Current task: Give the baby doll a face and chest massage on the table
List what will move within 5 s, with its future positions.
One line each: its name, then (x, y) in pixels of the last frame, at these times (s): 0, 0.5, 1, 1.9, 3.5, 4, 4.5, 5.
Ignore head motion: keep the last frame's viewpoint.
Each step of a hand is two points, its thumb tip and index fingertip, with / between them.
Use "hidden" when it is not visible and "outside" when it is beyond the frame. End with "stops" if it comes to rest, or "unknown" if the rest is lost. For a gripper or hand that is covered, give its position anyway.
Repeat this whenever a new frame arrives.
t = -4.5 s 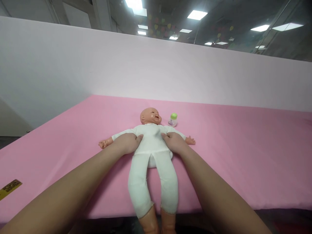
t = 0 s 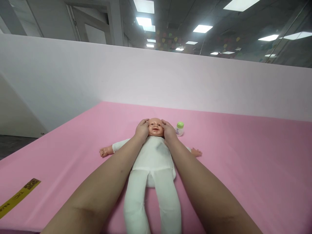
right hand: (161, 124)/(162, 120) (159, 122)/(161, 120) (162, 124)/(162, 120) (161, 122)/(162, 120) (159, 123)/(161, 120) (160, 122)/(161, 120) (157, 131)/(161, 118) (154, 129)/(162, 119)

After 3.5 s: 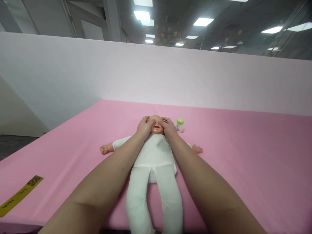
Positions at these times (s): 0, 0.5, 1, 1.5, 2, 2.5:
right hand: (159, 120)/(162, 117) (161, 119)/(161, 117) (157, 128)/(161, 116) (154, 127)/(162, 117) (158, 123)/(158, 117) (157, 122)/(160, 117)

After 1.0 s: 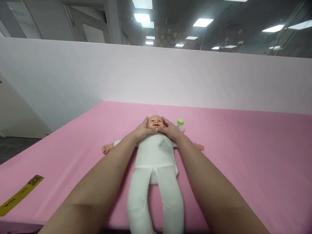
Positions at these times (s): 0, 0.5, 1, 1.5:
left hand: (156, 131)/(147, 117) (155, 126)/(149, 116) (151, 122)/(148, 116) (153, 123)/(148, 116)

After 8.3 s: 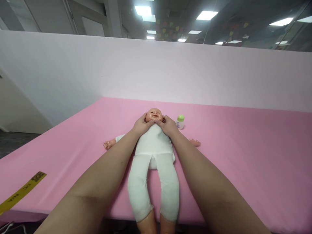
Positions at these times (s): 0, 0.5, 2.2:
left hand: (155, 120)/(151, 115) (149, 116)/(149, 113) unknown
right hand: (156, 120)/(160, 118) (163, 119)/(160, 117) (176, 124)/(176, 113)

